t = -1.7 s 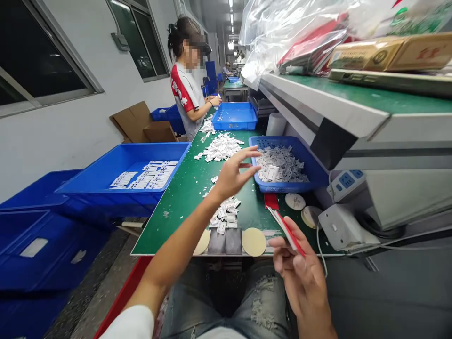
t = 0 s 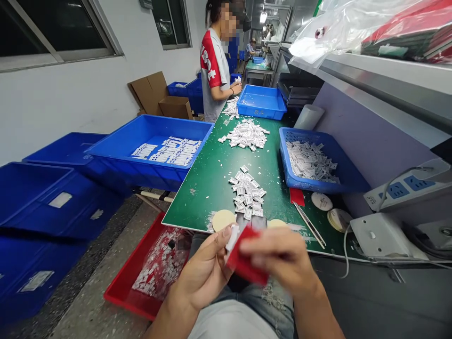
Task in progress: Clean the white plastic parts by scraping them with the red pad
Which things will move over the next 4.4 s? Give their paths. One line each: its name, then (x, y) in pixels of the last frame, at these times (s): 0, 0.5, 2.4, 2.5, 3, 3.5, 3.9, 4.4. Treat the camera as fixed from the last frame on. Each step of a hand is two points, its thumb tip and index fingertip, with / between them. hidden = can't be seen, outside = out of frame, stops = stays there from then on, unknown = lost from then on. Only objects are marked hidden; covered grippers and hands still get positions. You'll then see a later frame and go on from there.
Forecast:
red sanding pad: (248, 256) (247, 237) (298, 209) (303, 211) (285, 240) (302, 229) (290, 263) (320, 276)
small white plastic part: (232, 237) hidden hidden hidden (249, 245) (259, 246) (260, 257) (280, 244)
right hand: (247, 231)/(240, 222) (258, 237)/(250, 228) (286, 228)/(277, 215) (290, 224)/(282, 211) (284, 224)/(275, 207) (313, 230)/(298, 216) (287, 237)/(278, 220) (310, 254)/(295, 240)

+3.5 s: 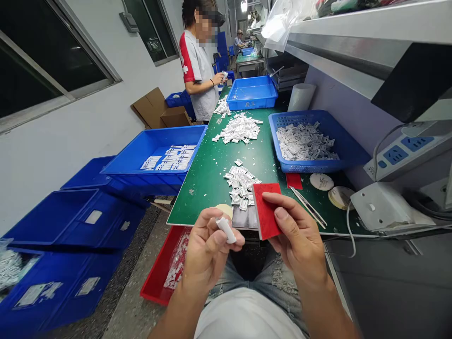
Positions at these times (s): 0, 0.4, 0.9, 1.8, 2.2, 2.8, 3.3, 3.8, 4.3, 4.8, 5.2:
red sanding pad: (268, 210) (255, 241) (288, 252) (297, 216) (231, 216) (234, 194) (247, 194) (238, 193) (237, 242) (240, 220) (250, 224)
small white plastic part: (226, 230) (233, 241) (257, 228) hidden hidden hidden hidden hidden hidden hidden hidden
small white plastic part: hidden hidden hidden (235, 177) (230, 188) (215, 215) (193, 240) (220, 232) (215, 229) (229, 234) (238, 239)
left hand: (228, 231)/(219, 217) (230, 226)/(233, 224) (255, 228)/(256, 229) (240, 174)/(240, 175) unknown
right hand: (277, 208)/(265, 198) (253, 218)/(243, 204) (279, 232)/(264, 221) (302, 215)/(290, 207) (241, 219)/(229, 215) (232, 214)/(224, 204) (248, 194)/(244, 187) (237, 199)/(228, 192) (246, 216)/(235, 210) (238, 237)/(227, 219) (243, 235)/(237, 229)

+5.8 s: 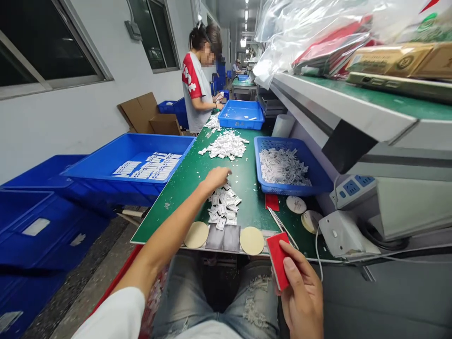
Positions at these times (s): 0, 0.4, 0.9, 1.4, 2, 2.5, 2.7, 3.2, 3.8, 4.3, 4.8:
red sanding pad: (281, 260) (248, 239) (228, 209) (217, 210) (195, 223) (234, 213) (228, 226) (210, 259) (274, 239) (258, 228) (196, 211)
small white plastic part: hidden (212, 200) (182, 238) (188, 238) (184, 241) (182, 239) (189, 242) (193, 260) hidden hidden hidden
small white plastic part: hidden hidden hidden hidden hidden hidden hidden hidden hidden (217, 169) (185, 235)
left hand: (241, 158)/(240, 156) (215, 193)/(215, 193) (185, 231)/(186, 222) (191, 256)/(141, 237) (176, 246)/(176, 243) (183, 243)/(180, 228) (183, 244)/(183, 234) (195, 259)/(198, 255) (244, 178)/(241, 173) (221, 171)/(220, 169) (187, 236)/(188, 229)
right hand: (282, 254)/(277, 245) (253, 236)/(246, 233) (225, 214)/(219, 206) (211, 220)/(207, 210) (204, 219)/(197, 212) (239, 215)/(235, 209) (225, 240)/(216, 229) (218, 238)/(207, 230) (272, 236)/(262, 230) (256, 227)/(249, 215) (194, 230)/(182, 218)

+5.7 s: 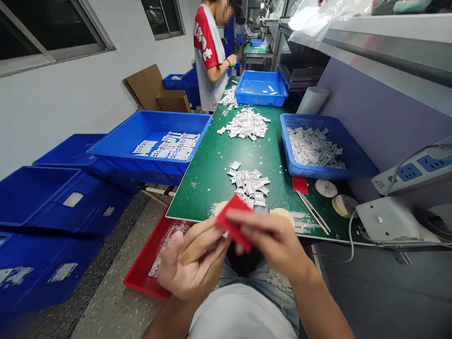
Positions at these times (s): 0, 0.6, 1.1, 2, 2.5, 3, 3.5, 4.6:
red sanding pad: (237, 222) (250, 234) (273, 200) (268, 227) (277, 232) (302, 223) (332, 229) (276, 249)
small white plastic part: (226, 234) (227, 230) (228, 228) (244, 238) (255, 245) (263, 245) hidden hidden
left hand: (226, 244)/(188, 211) (233, 231)/(228, 224) (221, 249)/(194, 266) (242, 241)/(231, 233) (257, 249)/(241, 241) (268, 241)/(262, 242) (286, 146)/(279, 142) (227, 239)/(227, 232)
right hand: (251, 213)/(237, 199) (252, 212)/(239, 200) (271, 214)/(260, 200) (251, 246)/(247, 232) (261, 252)/(259, 241) (297, 270)/(280, 250) (330, 230)/(314, 222) (269, 246)/(267, 236)

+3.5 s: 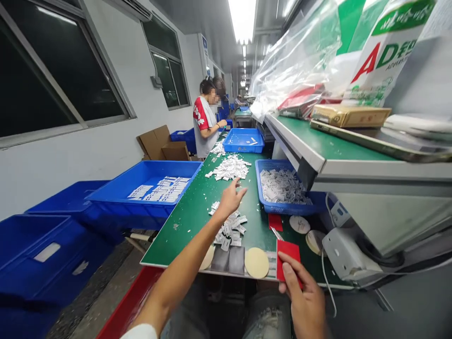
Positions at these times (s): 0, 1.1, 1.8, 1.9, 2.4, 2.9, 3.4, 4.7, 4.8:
red sanding pad: (289, 263) (243, 293) outside outside outside outside (220, 267) (236, 262) (226, 274)
small white plastic part: hidden hidden hidden hidden (195, 225) outside (186, 291) (166, 289) (176, 281)
left hand: (248, 187)/(246, 183) (196, 284)/(197, 275) (229, 200)/(228, 193) (230, 200)/(228, 193) (201, 223)/(200, 218) outside (186, 281)/(193, 277) (173, 290)/(171, 278) (180, 286)/(173, 275)
right hand: (284, 263)/(277, 257) (235, 288)/(238, 279) outside outside outside outside (220, 269)/(217, 257) (229, 263)/(230, 253) (225, 275)/(225, 264)

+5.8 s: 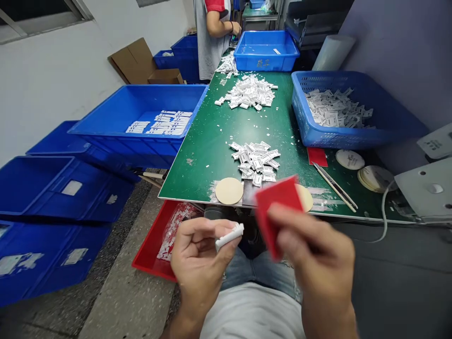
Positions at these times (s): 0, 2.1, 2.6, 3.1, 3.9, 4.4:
red sanding pad: (281, 214) (278, 213) (272, 228) (267, 244) (262, 205) (272, 214)
small white plastic part: (230, 235) hidden hidden (237, 241) (237, 240) (235, 238)
right hand: (269, 214)/(262, 197) (280, 211)/(270, 198) outside (257, 219)/(244, 205) (263, 215)/(253, 203) (260, 219)/(251, 209)

